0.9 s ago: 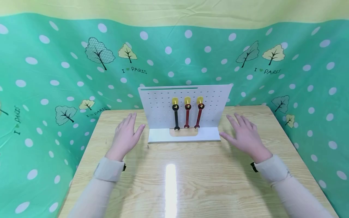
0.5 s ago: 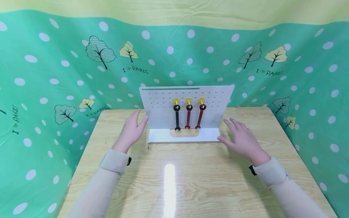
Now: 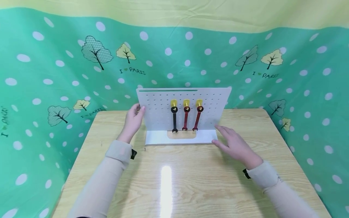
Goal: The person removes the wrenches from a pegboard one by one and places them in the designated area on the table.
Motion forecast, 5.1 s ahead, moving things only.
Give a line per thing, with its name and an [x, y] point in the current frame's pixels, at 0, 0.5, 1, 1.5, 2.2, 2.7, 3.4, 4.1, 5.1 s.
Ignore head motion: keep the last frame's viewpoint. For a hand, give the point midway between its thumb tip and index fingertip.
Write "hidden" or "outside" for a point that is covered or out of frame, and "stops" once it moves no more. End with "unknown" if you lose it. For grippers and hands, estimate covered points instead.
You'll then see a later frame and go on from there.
right hand: [213, 134] [213, 134] [210, 130] [204, 126] [198, 119] stops

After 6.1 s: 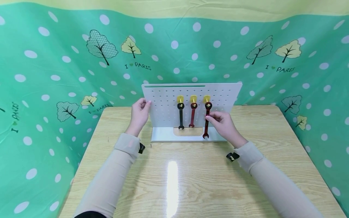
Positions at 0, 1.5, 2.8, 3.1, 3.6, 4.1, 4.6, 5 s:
red combination wrench: [207, 121] [222, 128] [241, 142] [244, 145] [245, 149] [246, 154] stops
right hand: [205, 118] [220, 125] [239, 137] [241, 138] [242, 142] [242, 147] [242, 150] [243, 150]

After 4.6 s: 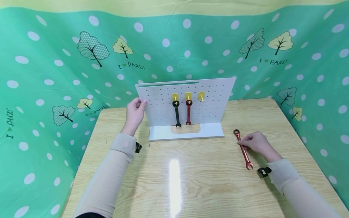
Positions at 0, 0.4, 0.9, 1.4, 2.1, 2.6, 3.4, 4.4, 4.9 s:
right hand: [239, 145] [239, 145] [237, 136] [231, 128] [217, 124] [207, 121] [196, 116] [185, 114] [185, 115]

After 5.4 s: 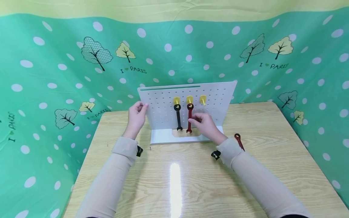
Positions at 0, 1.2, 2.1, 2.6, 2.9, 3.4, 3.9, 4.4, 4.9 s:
red combination wrench: [190, 118] [191, 122] [192, 123] [192, 123] [194, 124] [197, 124] [202, 127] [209, 128] [213, 128]
right hand: [187, 120] [188, 122] [189, 122] [189, 122] [190, 123] [194, 124] [199, 127] [206, 128] [211, 128]

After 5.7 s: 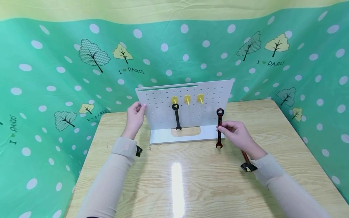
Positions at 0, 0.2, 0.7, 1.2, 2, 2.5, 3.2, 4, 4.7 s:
red combination wrench: [220, 128] [223, 129] [229, 129] [237, 130] [242, 136] [249, 142] [252, 147] [253, 150] [252, 151]
right hand: [217, 128] [220, 129] [227, 128] [236, 129] [240, 133] [247, 137] [250, 143] [250, 147] [250, 149]

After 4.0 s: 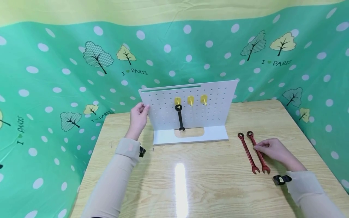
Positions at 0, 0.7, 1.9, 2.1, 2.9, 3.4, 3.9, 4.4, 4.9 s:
right hand: [255, 149] [255, 150] [249, 136] [245, 133] [227, 129] [221, 129] [212, 128] [207, 128] [202, 127]

